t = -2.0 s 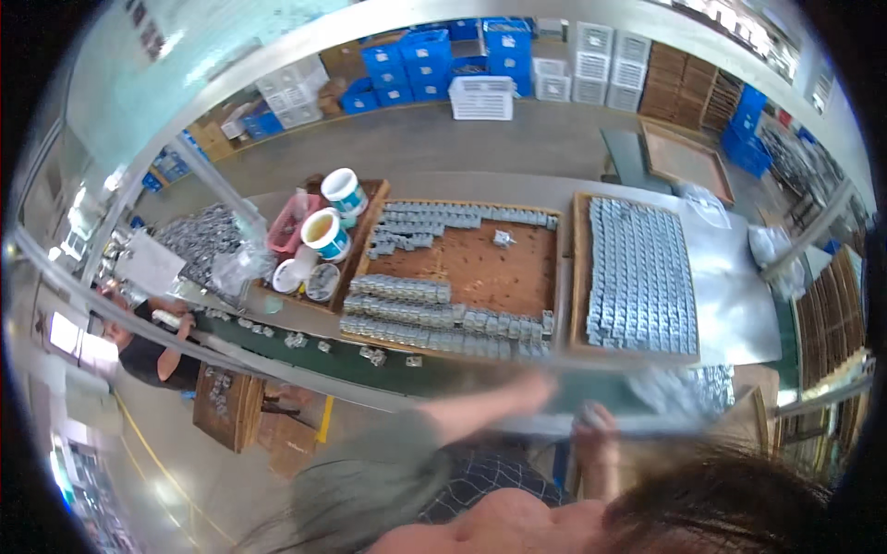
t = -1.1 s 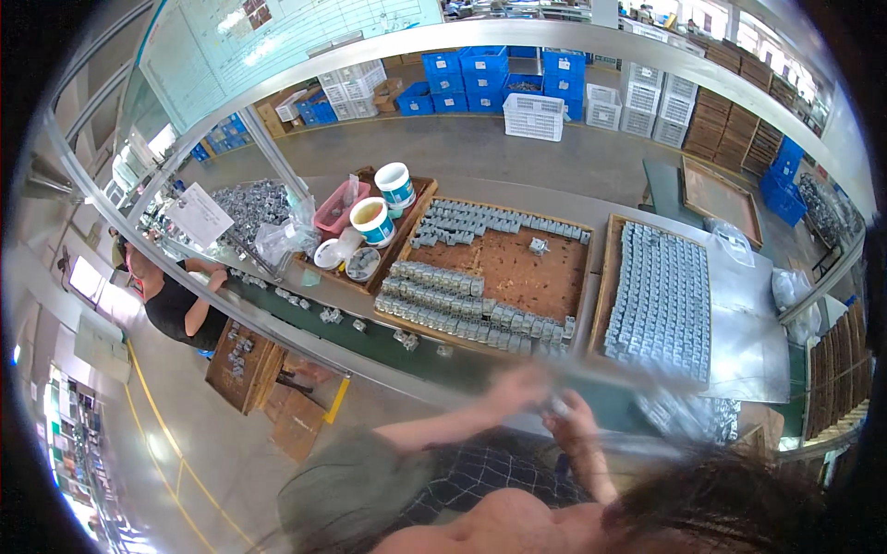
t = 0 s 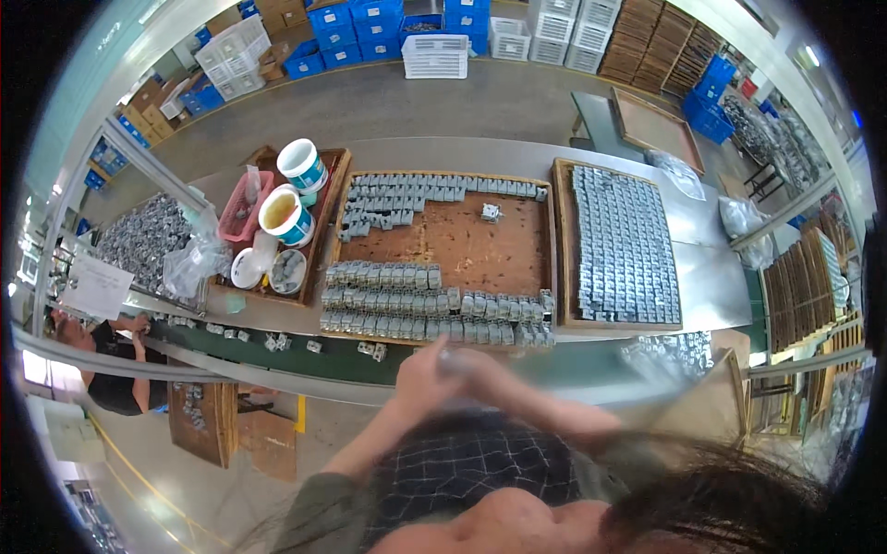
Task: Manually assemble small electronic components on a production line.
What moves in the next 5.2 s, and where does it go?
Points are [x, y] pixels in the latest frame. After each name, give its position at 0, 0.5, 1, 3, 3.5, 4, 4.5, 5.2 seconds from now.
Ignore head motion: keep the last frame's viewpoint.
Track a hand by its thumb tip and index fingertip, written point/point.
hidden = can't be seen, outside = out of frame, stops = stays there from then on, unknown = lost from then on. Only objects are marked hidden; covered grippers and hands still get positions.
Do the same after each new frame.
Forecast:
square metal housing: [446, 361] [389, 320] [442, 266] hidden hidden hidden hidden hidden
small grey metal bracket: [452, 361] [391, 321] [443, 265] hidden hidden hidden hidden hidden
small grey metal bracket: hidden [436, 201] [490, 248] [577, 371] hidden hidden [609, 371] [499, 361]
square metal housing: hidden hidden hidden hidden hidden [483, 365] [517, 373] [472, 355]
left hand: [468, 378]/[446, 335] [405, 328]/[400, 308] [453, 277]/[445, 252] [508, 377]/[511, 372] [509, 387]/[507, 374] [471, 377]/[471, 362] [506, 379]/[510, 363] [476, 359]/[470, 344]
right hand: [455, 356]/[441, 356] [430, 199]/[438, 189] [486, 252]/[483, 233] [573, 369]/[565, 359] [559, 526]/[546, 487] [657, 429]/[663, 402] [601, 381]/[605, 365] [498, 360]/[489, 353]

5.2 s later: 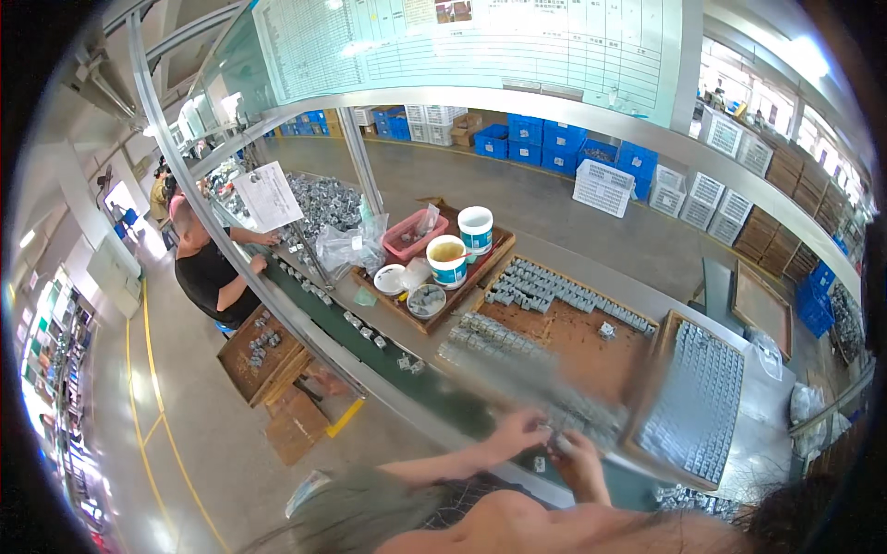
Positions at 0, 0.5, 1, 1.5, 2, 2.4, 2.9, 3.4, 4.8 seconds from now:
small grey metal bracket: [561, 442] [563, 431] [562, 425] [566, 417] [550, 433] [540, 434] [512, 394] [505, 392] [555, 355]
square metal housing: [543, 428] [545, 421] [547, 415] [551, 413] [544, 431] [537, 434] [510, 394] [502, 392] [553, 355]
left hand: [546, 431]/[546, 420] [546, 427]/[549, 416] [550, 425]/[553, 412] [553, 421]/[553, 404] [551, 450]/[553, 403] [537, 449]/[542, 402] [518, 408]/[520, 380] [514, 406]/[516, 380] [551, 372]/[562, 342]
right hand: [562, 440]/[557, 433] [559, 432]/[563, 417] [557, 429]/[561, 414] [558, 425]/[564, 410] [559, 429]/[547, 424] [542, 430]/[530, 429] [642, 346]/[647, 341] [623, 329]/[636, 321] [650, 338]/[653, 329]

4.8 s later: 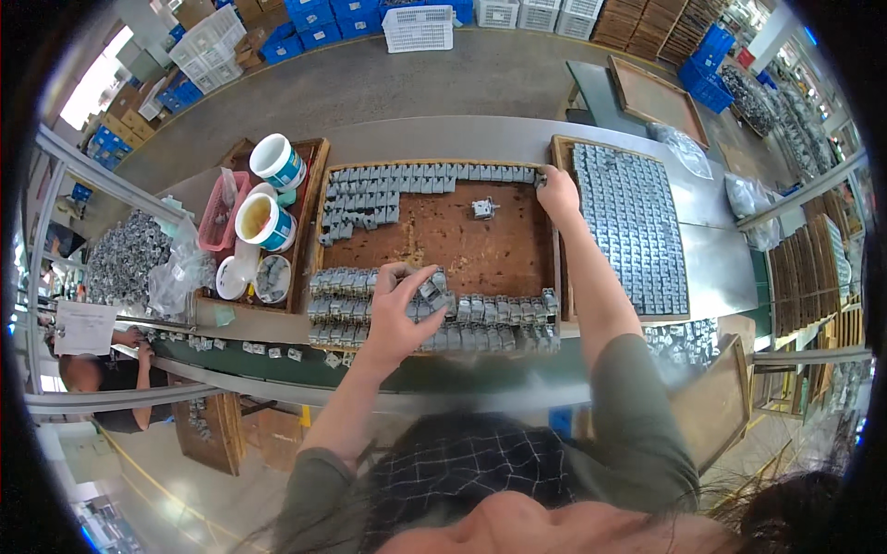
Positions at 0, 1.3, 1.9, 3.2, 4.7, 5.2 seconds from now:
small grey metal bracket: [542, 179] [598, 356] [592, 375] [520, 384] [431, 356] [473, 283]
square metal housing: hidden [552, 391] [548, 370] [510, 387] [425, 358] [466, 284]
small grey metal bracket: hidden hidden hidden hidden [537, 181] [552, 223]
left hand: [440, 312]/[434, 272] [519, 369]/[536, 354] [544, 385]/[544, 381] [519, 396]/[505, 343] [434, 373]/[432, 336] [466, 298]/[470, 266]
right hand: [544, 184]/[543, 171] [594, 355]/[593, 343] [590, 369]/[587, 358] [518, 378]/[503, 369] [532, 184]/[543, 171] [553, 221]/[560, 209]

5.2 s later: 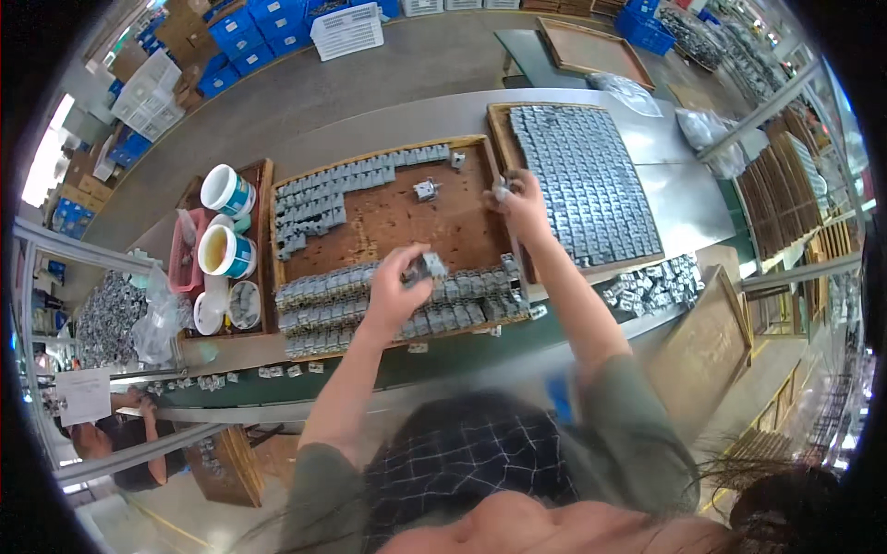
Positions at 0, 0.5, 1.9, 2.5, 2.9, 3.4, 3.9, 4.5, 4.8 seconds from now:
small grey metal bracket: [500, 191] [581, 319] [545, 356] [464, 348] [390, 302] [429, 252] hidden hidden hidden
square metal housing: hidden hidden [525, 352] [457, 348] [384, 302] [426, 251] hidden hidden hidden
small grey metal bracket: [457, 158] [457, 158] [457, 158] [457, 158] [469, 159] [505, 205] [571, 327] [556, 360] [543, 364]
square metal housing: hidden hidden hidden hidden hidden hidden hidden [502, 357] [519, 352]
left hand: [425, 282]/[423, 250] [425, 267]/[421, 241] [530, 361]/[527, 342] [469, 363]/[451, 319] [394, 306]/[390, 283] [434, 259]/[431, 236] [516, 361]/[520, 326] [504, 362]/[505, 346] [520, 353]/[518, 337]
right hand: [501, 189]/[507, 176] [579, 317]/[575, 304] [544, 357]/[541, 336] [464, 345]/[456, 345] [462, 165]/[473, 154] [502, 201]/[502, 194] [569, 325]/[564, 314] [560, 355]/[549, 343] [545, 358]/[533, 345]

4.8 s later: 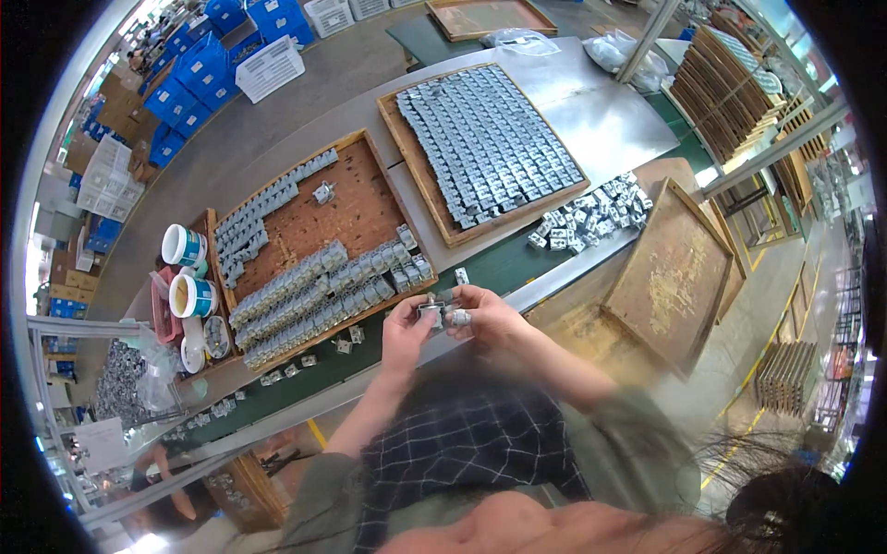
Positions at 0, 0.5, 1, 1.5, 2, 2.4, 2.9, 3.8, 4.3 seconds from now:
small grey metal bracket: [455, 319] [415, 312] [322, 322] [292, 303] [346, 242] hidden hidden hidden hidden
square metal housing: [431, 313] [409, 315] [326, 326] [297, 305] [348, 243] hidden hidden hidden hidden
small grey metal bracket: hidden hidden hidden [305, 186] [455, 230] [516, 270] [521, 300] [433, 303] [367, 320]
square metal housing: hidden hidden hidden hidden hidden [476, 263] [480, 274] [413, 312] [359, 323]
left hand: [430, 314]/[428, 300] [426, 328]/[400, 290] [342, 332]/[331, 308] [309, 299]/[304, 287] [352, 253]/[348, 234] [441, 309]/[452, 279] [485, 290]/[484, 282] [426, 322]/[406, 289] [379, 336]/[352, 299]
right hand: [452, 312]/[442, 303] [423, 309]/[412, 305] [320, 296]/[338, 304] [306, 193]/[308, 176] [449, 225]/[451, 214] [513, 269]/[508, 258] [521, 291]/[514, 289] [430, 301]/[422, 291] [356, 317]/[359, 322]

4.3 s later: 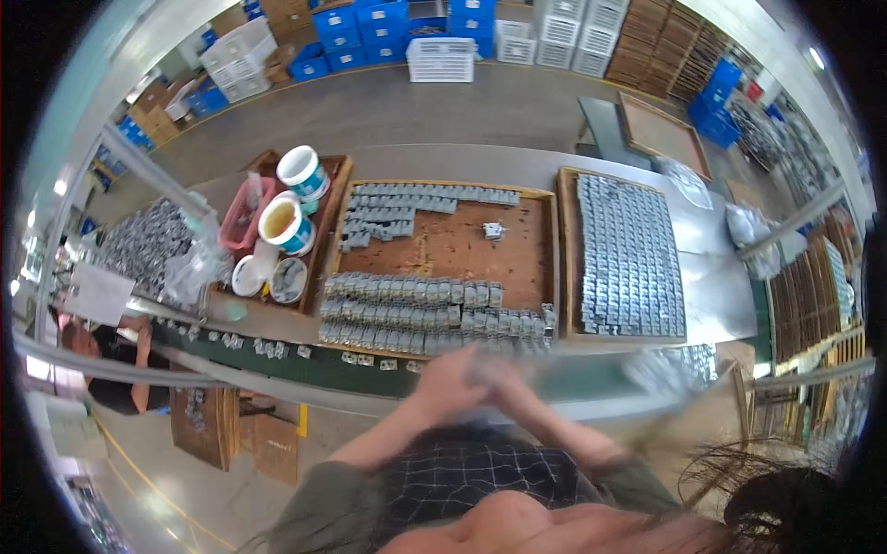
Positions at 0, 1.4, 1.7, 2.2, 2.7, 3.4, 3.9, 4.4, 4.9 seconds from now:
small grey metal bracket: [482, 370] [502, 288] hidden hidden hidden hidden hidden hidden hidden
square metal housing: [475, 370] [500, 288] hidden hidden hidden hidden hidden hidden hidden
small grey metal bracket: hidden [606, 361] [606, 385] [588, 380] [553, 381] [513, 371] [430, 325] [493, 281] [520, 296]
square metal housing: hidden hidden [545, 374] [536, 379] [534, 379] [505, 376] [425, 324] [489, 279] [522, 296]
small grey metal bracket: hidden hidden hidden hidden hidden hidden hidden [531, 214] [602, 337]
left hand: [484, 389]/[475, 343] [505, 302]/[512, 280] [539, 416]/[558, 387] [536, 389]/[541, 373] [536, 383]/[538, 368] [512, 391]/[503, 341] [444, 338]/[435, 314] [499, 289]/[497, 267] [518, 302]/[526, 280]
right hand: [480, 365]/[470, 366] [607, 362]/[607, 350] [601, 378]/[597, 370] [584, 385]/[580, 368] [551, 386]/[548, 366] [512, 368]/[497, 362] [518, 220]/[513, 222] [528, 215]/[534, 202] [599, 336]/[601, 327]

